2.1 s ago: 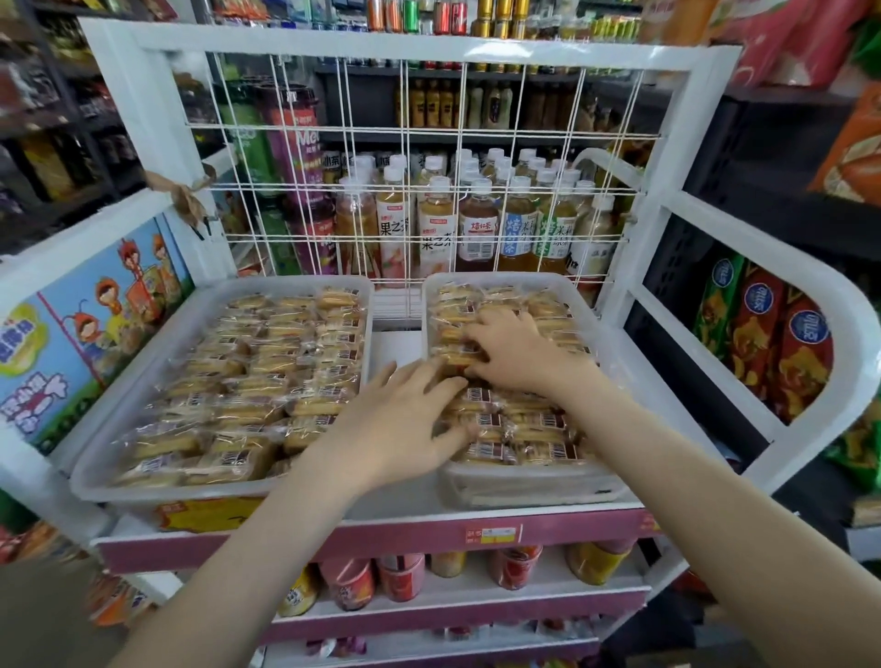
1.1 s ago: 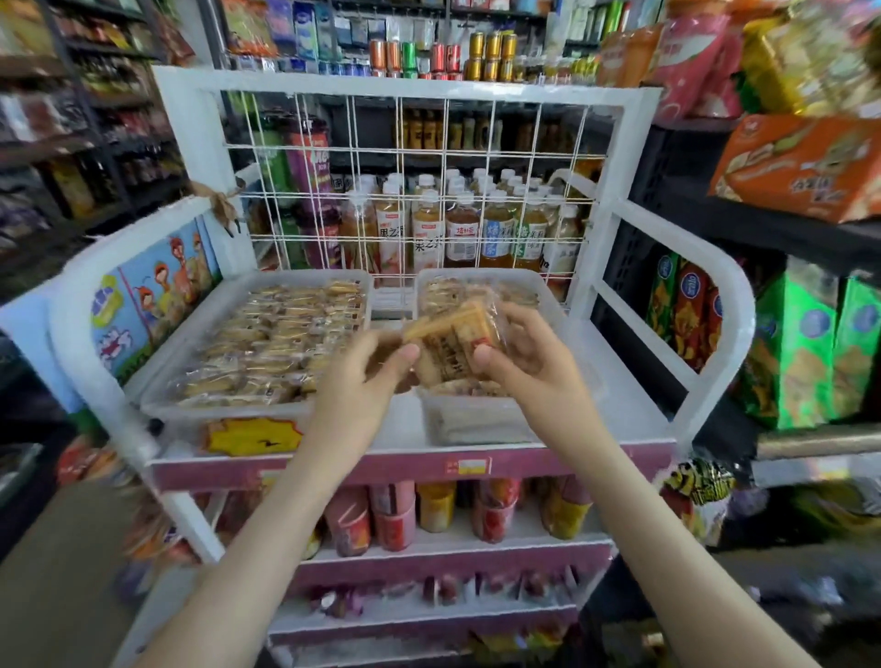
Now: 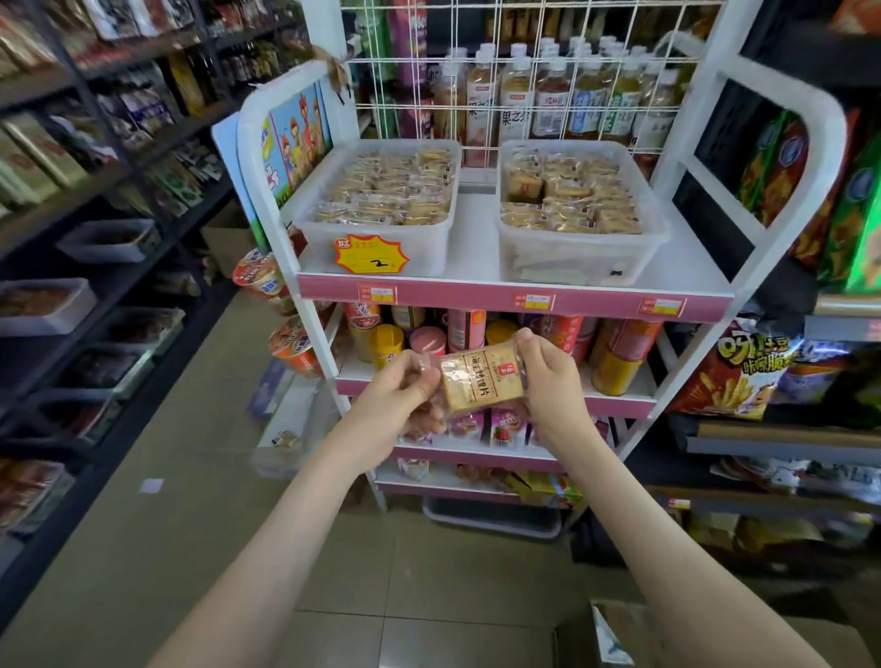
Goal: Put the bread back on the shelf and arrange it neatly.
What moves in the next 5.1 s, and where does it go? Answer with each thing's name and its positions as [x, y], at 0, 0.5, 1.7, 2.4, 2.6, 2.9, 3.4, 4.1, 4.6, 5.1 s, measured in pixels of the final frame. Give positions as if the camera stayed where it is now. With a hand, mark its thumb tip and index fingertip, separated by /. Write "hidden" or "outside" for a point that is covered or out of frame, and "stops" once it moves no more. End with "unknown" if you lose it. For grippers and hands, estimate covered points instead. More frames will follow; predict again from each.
clear-wrapped toasted bread packet: [480, 377] [484, 367] [471, 341] [546, 227] [550, 160] [537, 153] [526, 172] [528, 197] stops
left hand: [440, 375]/[442, 380] [442, 414]/[443, 387] [448, 369]/[437, 307] [575, 237]/[524, 201] [571, 141]/[537, 137] [526, 199]/[503, 158] [535, 220]/[527, 187] [531, 222]/[525, 173] [531, 225]/[521, 190] [536, 210]/[525, 181]
right hand: [523, 330]/[507, 362] [534, 325]/[508, 355] [498, 365]/[494, 304] [557, 264]/[557, 208] [548, 186]/[557, 151] [538, 174]/[539, 148] [538, 173]/[528, 158] [526, 201]/[517, 199] [531, 185]/[514, 174] [519, 189]/[522, 175]

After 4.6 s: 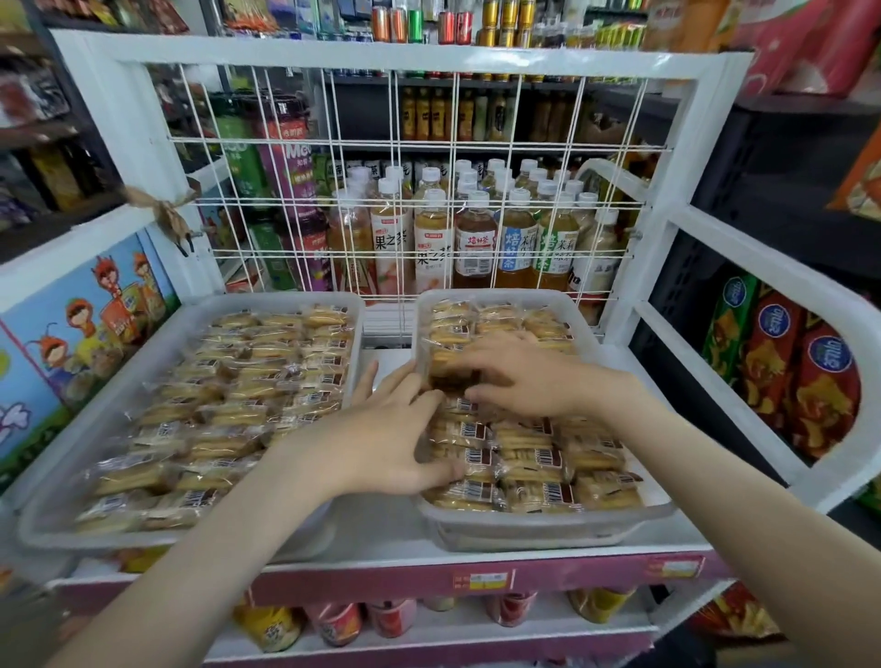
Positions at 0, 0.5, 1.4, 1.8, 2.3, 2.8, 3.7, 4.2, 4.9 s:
clear-wrapped toasted bread packet: [452, 366] [448, 361] [500, 417] outside outside outside outside outside outside
left hand: [467, 462]/[447, 384] [472, 460]/[451, 374] [444, 423]/[462, 438] outside outside outside outside outside outside
right hand: [461, 383]/[435, 359] [445, 370]/[447, 344] [561, 410]/[549, 389] outside outside outside outside outside outside

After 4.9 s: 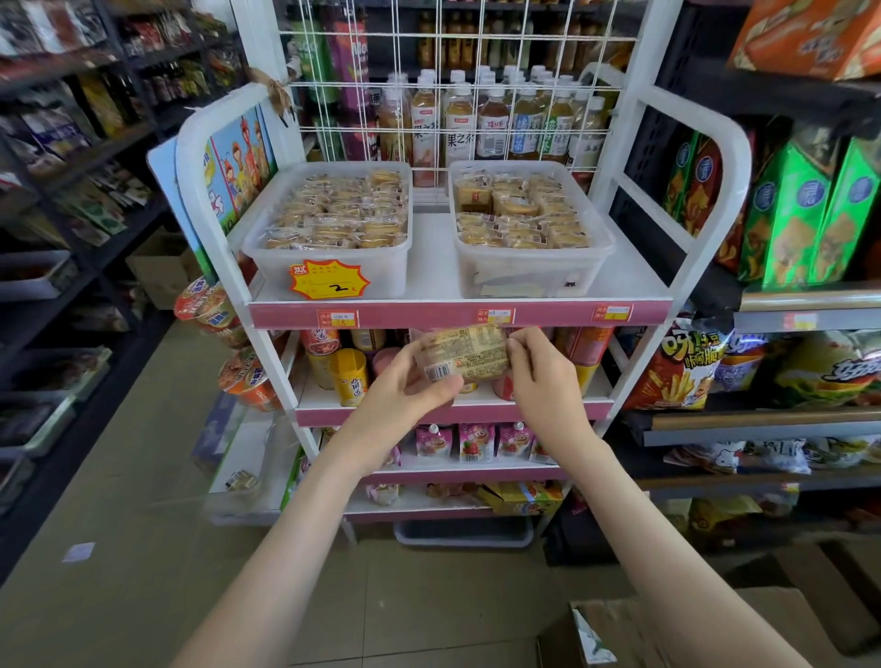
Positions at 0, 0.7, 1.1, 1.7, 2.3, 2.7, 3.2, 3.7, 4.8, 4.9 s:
clear-wrapped toasted bread packet: [463, 355] [471, 339] [487, 285] [501, 163] [480, 214] [478, 228] [478, 228] [478, 228] hidden hidden
clear-wrapped toasted bread packet: [474, 198] [474, 198] [474, 198] hidden hidden [474, 189] [478, 166] [496, 154] [449, 393] [449, 395]
left hand: [463, 375]/[446, 335] [420, 345]/[418, 353] [456, 280]/[453, 296] [485, 177]/[466, 142] [485, 220]/[477, 177] [474, 205]/[471, 193] [473, 202]/[473, 180] [470, 161]/[466, 145] [393, 381]/[395, 395] [396, 388]/[402, 397]
right hand: [511, 342]/[505, 357] [531, 320]/[522, 332] [533, 274]/[537, 247] [512, 168]/[514, 130] [481, 208]/[467, 200] [470, 199]/[468, 186] [483, 155]/[482, 143] [518, 142]/[524, 113] [492, 358]/[484, 367] [490, 357]/[480, 367]

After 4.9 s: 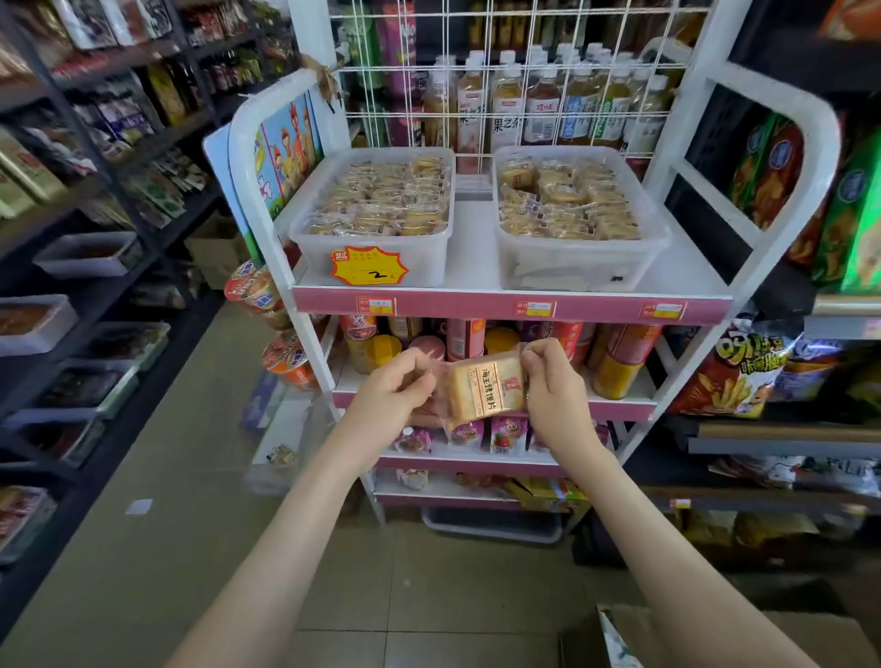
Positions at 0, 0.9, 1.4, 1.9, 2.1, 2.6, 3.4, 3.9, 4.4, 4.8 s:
clear-wrapped toasted bread packet: [483, 387] [502, 373] [469, 357] [502, 371] [502, 372] [490, 361] [589, 207] [541, 131] [524, 175] [527, 180]
left hand: [430, 377]/[436, 387] [471, 379]/[447, 338] [505, 382]/[476, 326] [475, 385]/[468, 359] [456, 382]/[457, 377] [439, 367]/[439, 366] [552, 202]/[553, 205] [519, 179]/[506, 145] [519, 193]/[516, 139] [526, 199]/[525, 169]
right hand: [528, 350]/[516, 361] [546, 336]/[530, 347] [514, 359]/[493, 368] [551, 360]/[537, 359] [557, 353]/[540, 353] [542, 367]/[532, 337] [552, 257]/[572, 177] [543, 134]/[544, 109] [524, 190]/[508, 165] [526, 155]/[520, 158]

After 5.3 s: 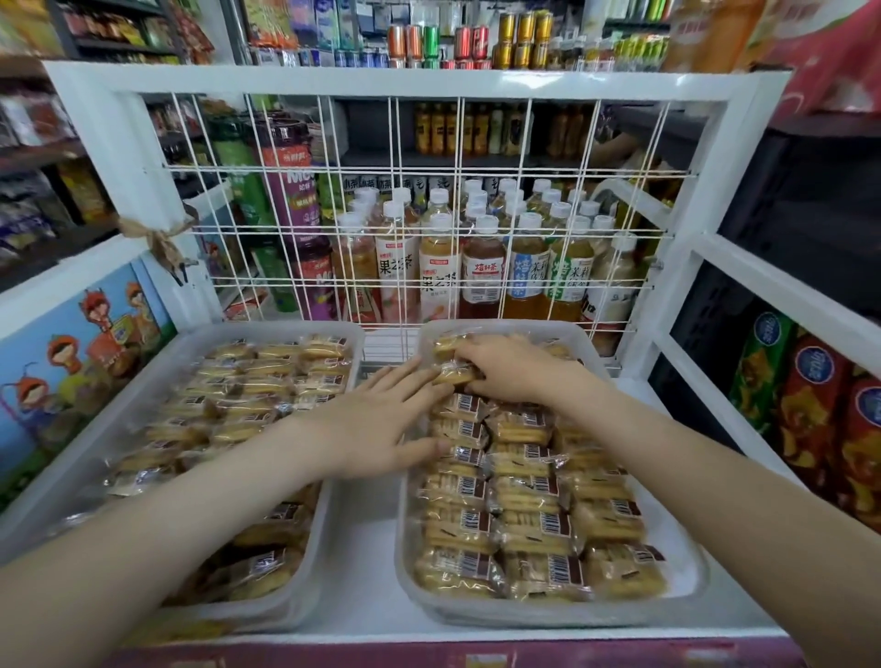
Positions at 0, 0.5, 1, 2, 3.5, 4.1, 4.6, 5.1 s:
clear-wrapped toasted bread packet: [456, 370] [494, 307] outside outside outside outside [494, 455] [458, 355]
left hand: [453, 437]/[459, 374] [462, 387]/[440, 320] [451, 600]/[446, 611] outside outside outside [472, 409]/[464, 397] [449, 423]/[438, 311]
right hand: [462, 378]/[454, 363] [505, 315]/[507, 312] [623, 592]/outside outside outside outside [452, 491]/[489, 376] [455, 371]/[455, 335]

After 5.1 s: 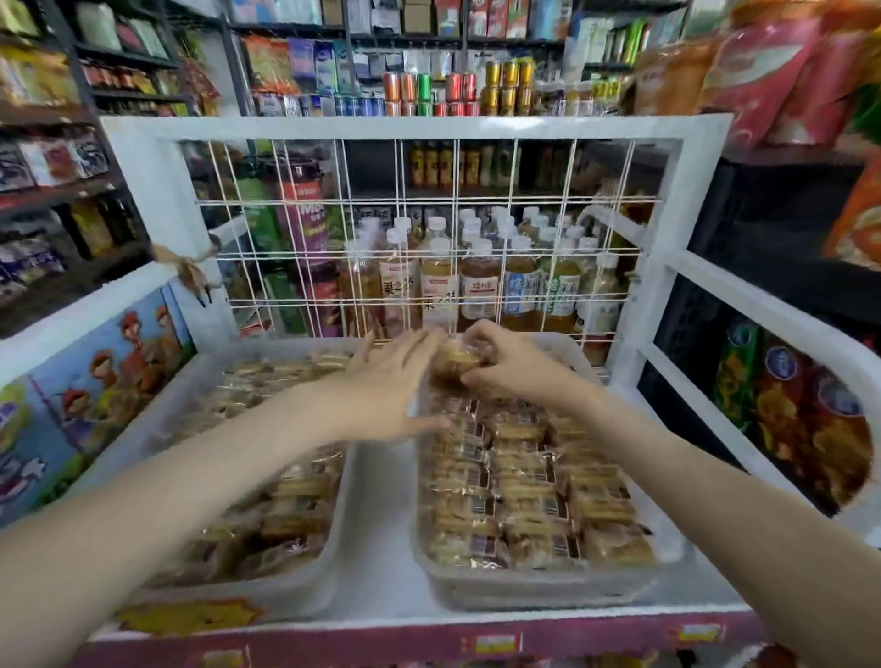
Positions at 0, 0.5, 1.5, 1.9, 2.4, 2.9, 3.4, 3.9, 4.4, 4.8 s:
clear-wrapped toasted bread packet: [460, 361] [455, 381] [455, 381] hidden hidden hidden hidden hidden hidden hidden
clear-wrapped toasted bread packet: [458, 368] [458, 355] [469, 316] [494, 375] outside outside outside outside outside outside
left hand: [453, 422]/[440, 322] [467, 431]/[464, 362] [462, 424]/[461, 372] [461, 368]/[458, 376] outside outside outside outside outside outside
right hand: [458, 377]/[457, 344] [468, 345]/[458, 327] [468, 329]/[468, 301] [516, 352]/[520, 321] [614, 667]/outside outside outside outside outside outside

